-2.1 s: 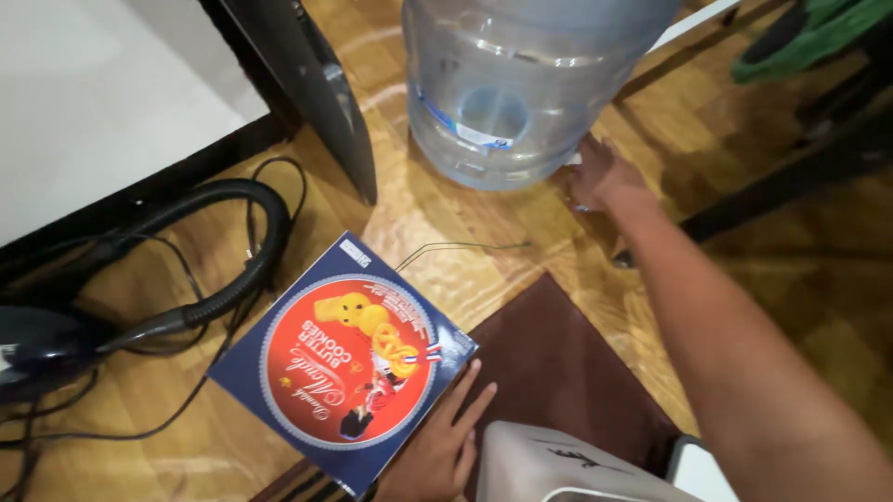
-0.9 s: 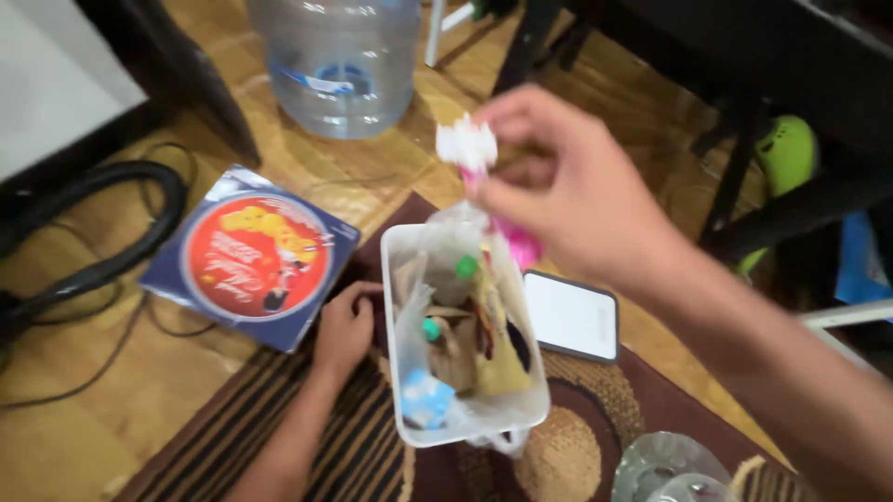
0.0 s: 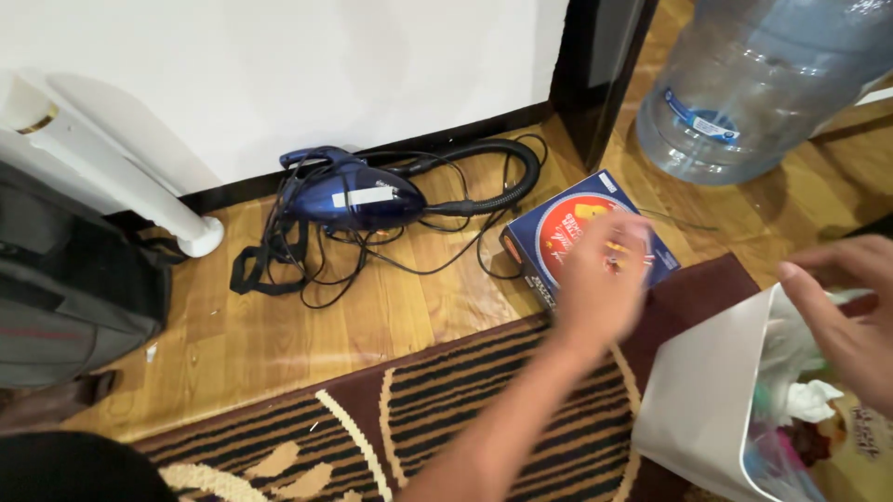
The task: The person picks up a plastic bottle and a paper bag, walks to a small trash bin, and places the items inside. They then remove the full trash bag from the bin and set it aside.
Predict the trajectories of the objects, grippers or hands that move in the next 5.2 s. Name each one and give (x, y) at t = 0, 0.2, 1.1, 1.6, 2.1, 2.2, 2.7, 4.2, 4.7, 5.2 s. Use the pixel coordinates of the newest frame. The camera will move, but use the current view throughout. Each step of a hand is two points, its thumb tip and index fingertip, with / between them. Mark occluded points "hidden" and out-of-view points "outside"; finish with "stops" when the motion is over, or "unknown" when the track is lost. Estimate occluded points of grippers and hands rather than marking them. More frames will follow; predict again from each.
crumpled tissue and pink wrapper: (798, 425) (798, 425) (798, 425) (798, 425) (798, 425) (798, 425) (798, 425) (798, 425) (814, 454) outside
clear plastic bag full of trash: (816, 411) (816, 411) (816, 411) (816, 411) (816, 411) (816, 411) (842, 421) (814, 437) (822, 436) outside
left hand: (631, 235)/(635, 231) (464, 225)/(465, 229) (386, 248)/(386, 247) (375, 237)/(372, 233) (443, 260)/(439, 258) (506, 271)/(499, 267) (887, 352)/outside (860, 398)/(839, 363) (835, 384)/(833, 367) outside
right hand: (783, 276)/(791, 274) (733, 289)/(732, 269) (742, 328)/(732, 308) (764, 325)/(759, 305) (858, 292)/(840, 285) (880, 297)/(861, 295) outside outside outside outside

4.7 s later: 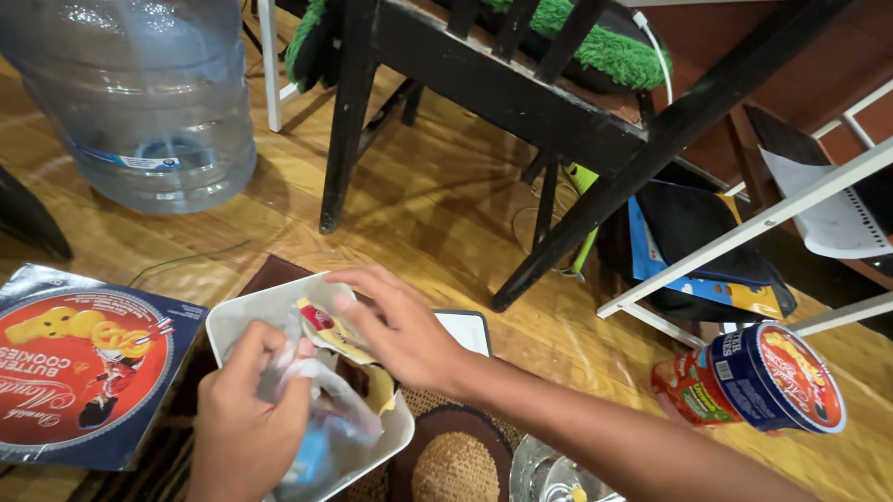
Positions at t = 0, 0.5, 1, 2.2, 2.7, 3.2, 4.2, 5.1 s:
crumpled tissue and pink wrapper: (335, 418) (342, 405) outside (117, 477) outside outside hidden (145, 473)
clear plastic bag full of trash: (335, 397) (327, 382) outside (118, 488) (171, 500) outside outside outside
white bin lid with grey rim: (460, 333) (460, 333) (460, 333) (430, 341) (395, 373) stops
white tissue: hidden hidden (317, 455) (317, 455) (317, 455) (317, 455) (194, 357) hidden
left hand: (303, 363)/(289, 354) (289, 290)/(265, 294) outside (71, 422)/(34, 418) (139, 473)/(96, 465) outside outside (117, 498)/(13, 454)
right hand: (345, 299)/(328, 277) (399, 269)/(357, 287) (394, 254)/(357, 289) (439, 373)/(431, 290) (399, 302)/(406, 275) (312, 461)/(325, 449) (206, 322)/(237, 360) (354, 233)/(364, 232)

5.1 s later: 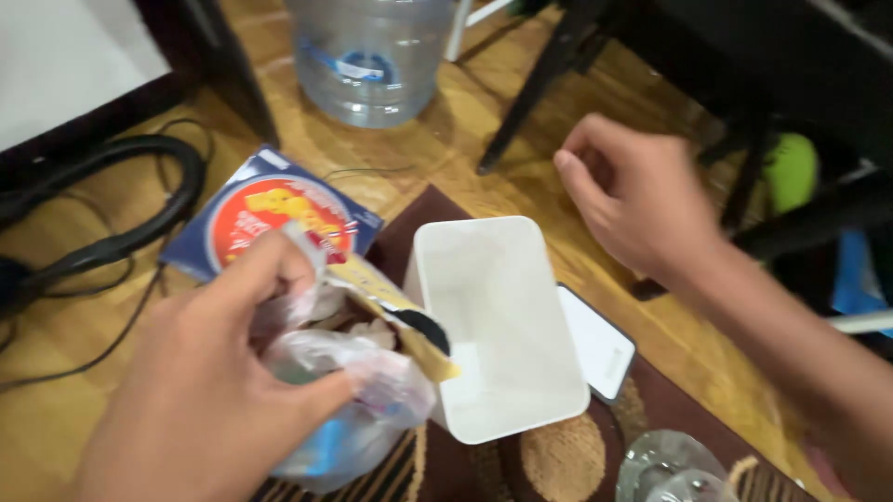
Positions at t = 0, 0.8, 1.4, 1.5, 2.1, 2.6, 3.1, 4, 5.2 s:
crumpled tissue and pink wrapper: (370, 356) (373, 383) (355, 406) (358, 405) (346, 398) (345, 399) (376, 386) (375, 391) (365, 381)
clear plastic bag full of trash: (349, 376) (359, 382) (338, 390) (339, 391) (325, 393) (325, 393) (347, 384) (350, 374) (341, 376)
white bin lid with grey rim: (596, 344) (593, 364) (646, 236) (664, 202) (502, 287) (512, 324) (502, 329) stops
left hand: (361, 370)/(302, 309) (350, 374)/(301, 318) (350, 371)/(279, 324) (346, 371)/(279, 324) (335, 367)/(273, 319) (333, 363)/(272, 316) (361, 357)/(307, 311) (362, 353)/(316, 304) (353, 348)/(300, 306)
right hand: (572, 181)/(577, 182) (574, 350)/(585, 306) (664, 211)/(650, 196) (682, 162)/(655, 147) (460, 314)/(448, 315) (466, 345)/(449, 320) (513, 268)/(520, 212) (491, 218)/(494, 214) (459, 236)/(468, 220)

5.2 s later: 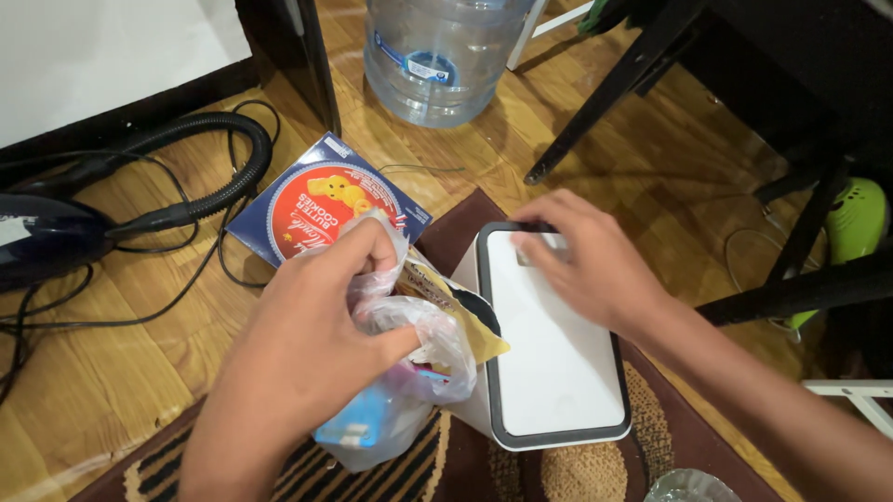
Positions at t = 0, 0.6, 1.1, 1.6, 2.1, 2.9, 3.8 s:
crumpled tissue and pink wrapper: (424, 365) (421, 362) (420, 366) (420, 370) (425, 370) (382, 360) (407, 360)
clear plastic bag full of trash: (402, 357) (399, 358) (397, 360) (395, 363) (403, 362) (361, 341) (385, 346)
left hand: (414, 332)/(371, 285) (409, 334)/(371, 285) (416, 335)/(371, 285) (415, 336)/(369, 290) (410, 336)/(371, 289) (354, 317)/(337, 270) (379, 318)/(365, 271)
right hand: (517, 239)/(526, 224) (494, 208)/(501, 213) (484, 217)/(493, 227) (480, 222)/(487, 223) (494, 232)/(498, 215) (673, 435)/(679, 430) (683, 491)/(662, 496)

